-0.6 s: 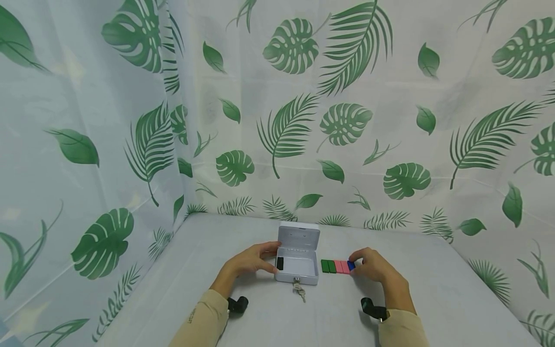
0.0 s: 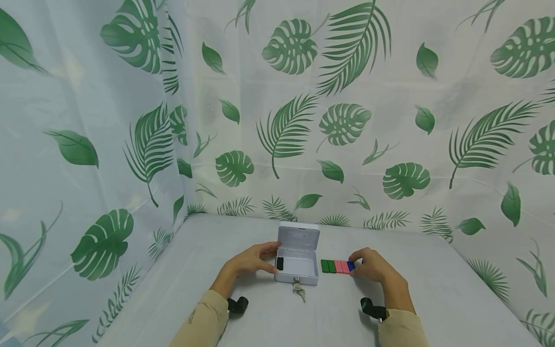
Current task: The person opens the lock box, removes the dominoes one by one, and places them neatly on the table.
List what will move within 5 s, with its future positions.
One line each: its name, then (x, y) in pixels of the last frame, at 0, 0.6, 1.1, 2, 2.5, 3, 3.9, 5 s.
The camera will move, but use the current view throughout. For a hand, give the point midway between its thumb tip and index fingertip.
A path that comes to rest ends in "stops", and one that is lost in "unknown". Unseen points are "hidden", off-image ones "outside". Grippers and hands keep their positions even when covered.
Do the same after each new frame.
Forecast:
right hand: (358, 267) (358, 267) (358, 267) (343, 252) (338, 251) (331, 250) (322, 250) (312, 249)

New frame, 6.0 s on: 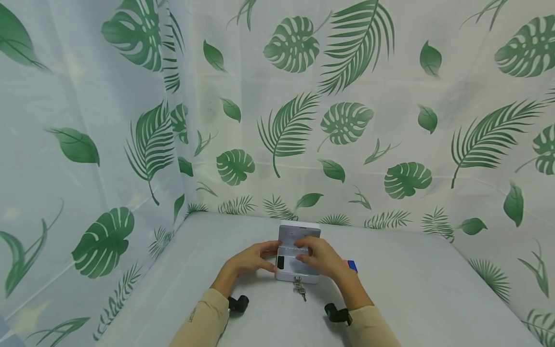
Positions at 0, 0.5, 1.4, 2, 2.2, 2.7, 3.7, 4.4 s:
right hand: (304, 251) (299, 253) (295, 255) (293, 258) (292, 258) stops

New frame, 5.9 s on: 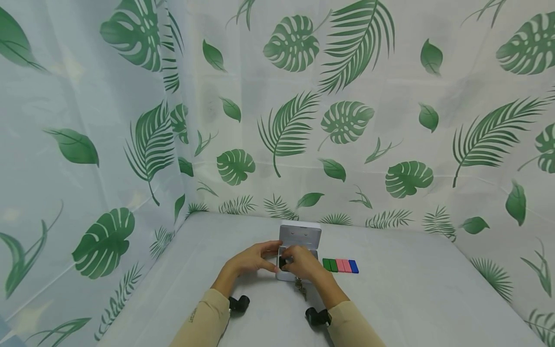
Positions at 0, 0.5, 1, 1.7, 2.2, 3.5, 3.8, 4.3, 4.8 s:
black domino: (283, 261) (283, 262) (285, 262) (289, 261) (292, 259) (300, 254) (302, 253) (306, 251) (311, 250)
right hand: (291, 263) (290, 265) (293, 264) (297, 261) (299, 259) (308, 255) (310, 255) (314, 253) (319, 251)

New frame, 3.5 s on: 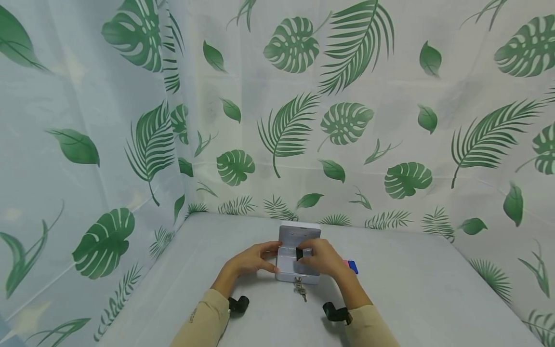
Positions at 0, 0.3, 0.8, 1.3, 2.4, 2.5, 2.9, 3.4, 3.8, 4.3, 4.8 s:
black domino: (299, 254) (302, 254) (305, 252) (311, 250) (321, 250) (322, 250) (326, 250) (334, 250) (337, 251) (341, 253) (345, 255)
right hand: (307, 256) (309, 256) (313, 254) (319, 252) (329, 251) (330, 251) (334, 251) (341, 251) (345, 252) (349, 254) (353, 255)

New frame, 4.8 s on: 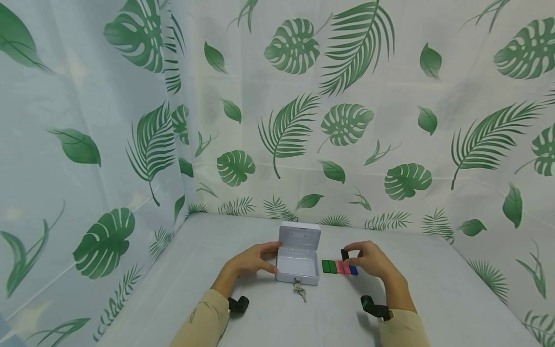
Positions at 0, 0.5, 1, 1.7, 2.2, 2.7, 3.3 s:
black domino: (345, 255) (352, 257) (357, 260) (359, 264) stops
right hand: (353, 256) (360, 259) (364, 261) (367, 264) stops

